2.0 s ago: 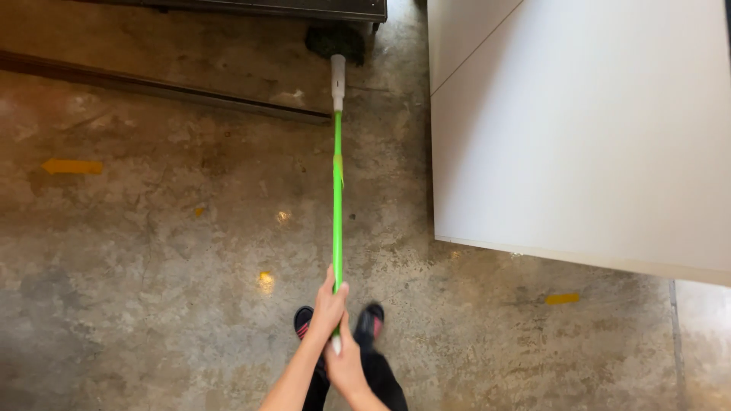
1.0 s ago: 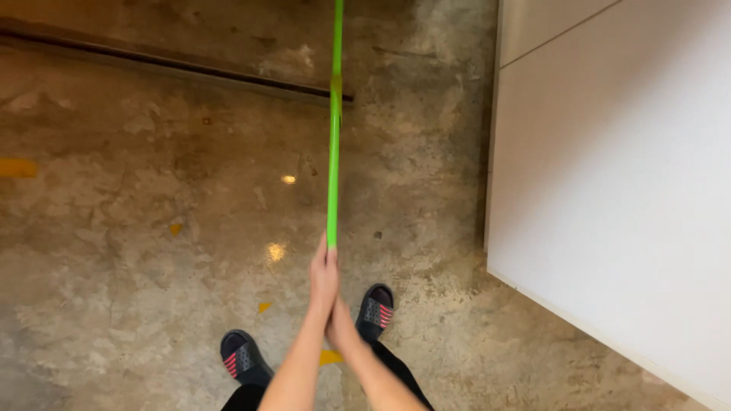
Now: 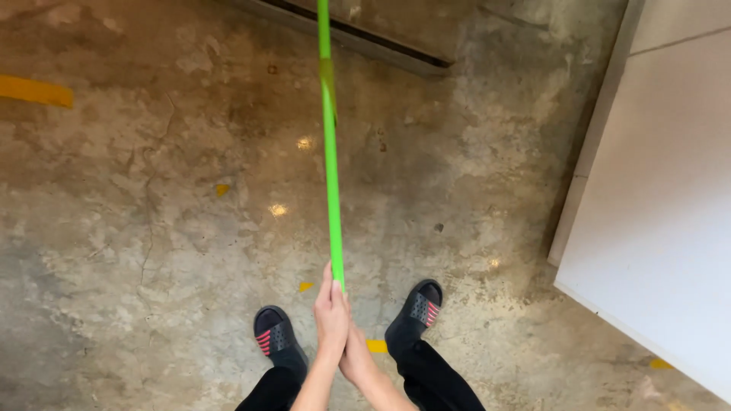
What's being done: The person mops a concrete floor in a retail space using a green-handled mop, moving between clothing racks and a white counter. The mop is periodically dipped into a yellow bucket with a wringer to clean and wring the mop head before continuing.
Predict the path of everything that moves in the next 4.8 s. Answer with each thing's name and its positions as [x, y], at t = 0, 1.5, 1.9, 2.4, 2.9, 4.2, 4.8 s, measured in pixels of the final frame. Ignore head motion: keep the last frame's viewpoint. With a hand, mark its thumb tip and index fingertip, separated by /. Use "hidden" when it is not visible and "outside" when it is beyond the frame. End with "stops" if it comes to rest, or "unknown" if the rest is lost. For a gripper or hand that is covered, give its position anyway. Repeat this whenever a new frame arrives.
green-handled mop: [329, 114] [298, 74] [277, 97] [377, 79] [390, 103] [150, 179] [60, 102]
left hand: [337, 275]/[332, 253] [315, 120]/[308, 101] [297, 255]/[293, 238] [354, 173]/[371, 180] [353, 239]/[350, 215] [226, 348]/[242, 326] [119, 304]/[111, 268]
right hand: [345, 312]/[341, 293] [299, 196]/[317, 136] [268, 255]/[302, 212] [335, 178]/[374, 149] [325, 240]/[364, 195] [197, 398]/[228, 314] [90, 349]/[137, 272]

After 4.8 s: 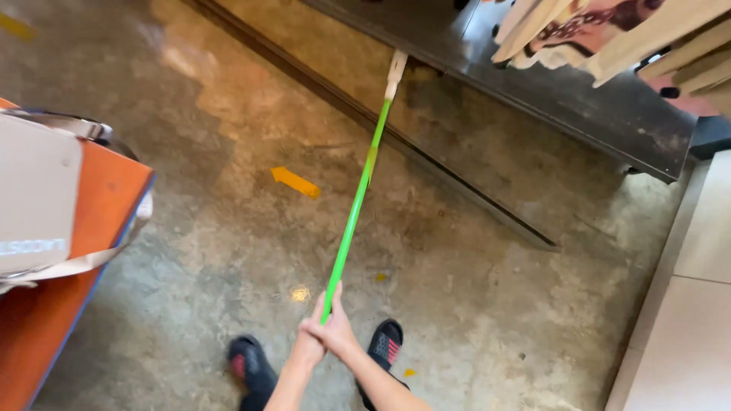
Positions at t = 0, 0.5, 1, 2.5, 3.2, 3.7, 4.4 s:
green-handled mop: [367, 177] [339, 78] [236, 80] [248, 75] [309, 145] [370, 192] [151, 5]
left hand: [340, 305]/[339, 279] [311, 166]/[320, 165] [251, 120]/[250, 115] [250, 179]/[267, 194] [322, 279]/[332, 284] [355, 345]/[370, 358] [222, 134]/[232, 146]
right hand: [304, 330]/[341, 287] [294, 170]/[332, 144] [226, 126]/[239, 92] [233, 196]/[265, 160] [298, 300]/[328, 249] [320, 366]/[365, 297] [177, 129]/[196, 119]

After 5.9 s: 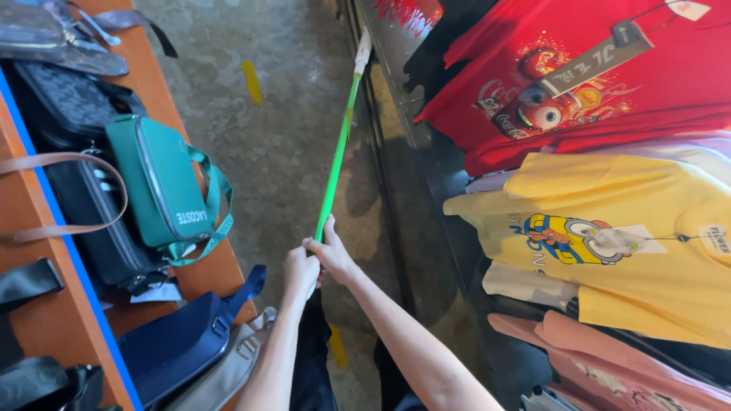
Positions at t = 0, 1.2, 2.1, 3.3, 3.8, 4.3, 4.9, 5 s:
green-handled mop: [344, 137] [325, 101] [335, 94] [343, 129] [337, 144] [333, 164] [338, 217] [342, 238]
left hand: [315, 256]/[322, 257] [309, 217]/[300, 203] [320, 175]/[313, 169] [319, 228]/[314, 218] [310, 245]/[303, 231] [313, 267]/[303, 253] [331, 308]/[335, 278] [337, 325]/[338, 292]
right hand: [306, 241]/[332, 212] [286, 206]/[308, 185] [318, 170]/[328, 146] [310, 214]/[330, 192] [304, 230]/[323, 204] [305, 254]/[325, 226] [333, 272]/[331, 256] [342, 289]/[339, 273]

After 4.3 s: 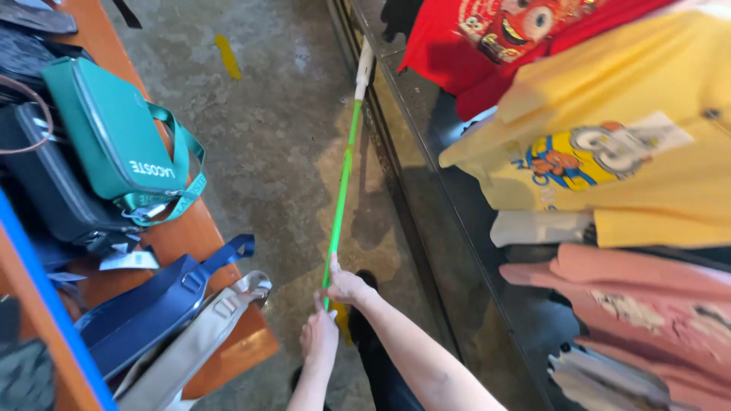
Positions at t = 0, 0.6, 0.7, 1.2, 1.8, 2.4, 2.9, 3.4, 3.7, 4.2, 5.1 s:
green-handled mop: [346, 171] [392, 246] [407, 278] outside outside outside outside outside outside outside outside
left hand: [333, 310]/[317, 292] [396, 393]/[395, 341] outside/[404, 364] outside unknown
right hand: [318, 293]/[340, 252] [380, 325]/[373, 300] [402, 352]/[391, 327] [497, 396]/[498, 365] outside outside outside outside outside outside outside

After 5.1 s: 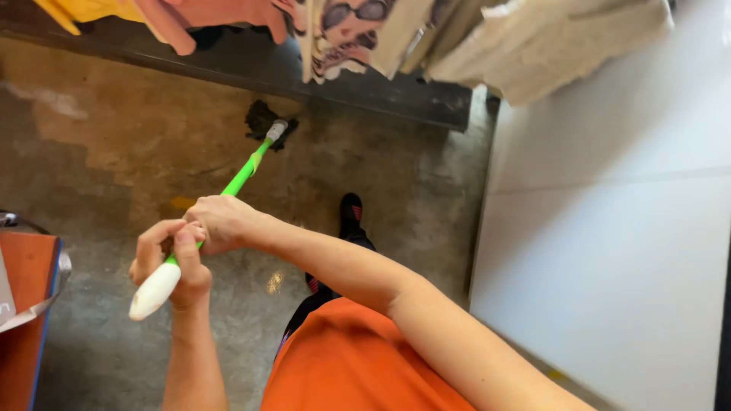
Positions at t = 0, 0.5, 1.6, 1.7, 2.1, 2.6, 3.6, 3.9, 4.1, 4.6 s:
green-handled mop: [241, 177] [353, 202] [561, 324] [587, 355] outside outside outside outside outside outside
left hand: [179, 228]/[179, 226] [305, 229]/[307, 226] [529, 315]/[537, 299] [557, 340]/[560, 323] [603, 402]/[608, 394] outside outside outside outside outside
right hand: [193, 244]/[205, 237] [291, 233]/[298, 229] [585, 345]/[578, 343] [609, 370]/[599, 367] outside outside outside outside outside outside

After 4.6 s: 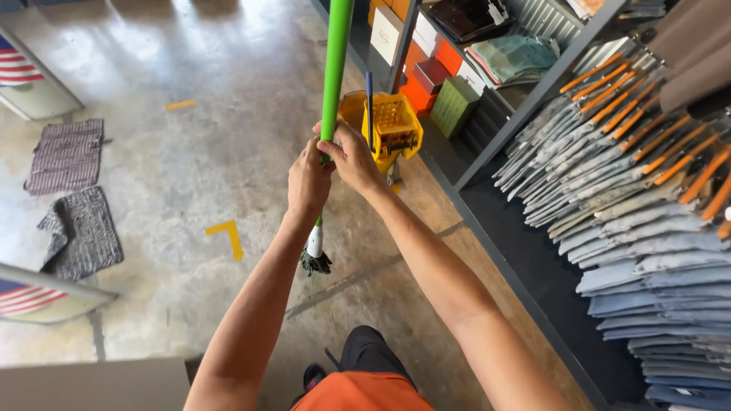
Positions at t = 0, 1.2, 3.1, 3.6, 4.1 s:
green-handled mop: [324, 156] [495, 68] outside [707, 378] outside
left hand: [330, 159]/[322, 146] [496, 72]/[498, 42] outside [649, 381]/[668, 375] outside
right hand: [320, 141]/[318, 126] [511, 28]/[512, 42] outside [708, 365]/outside unknown

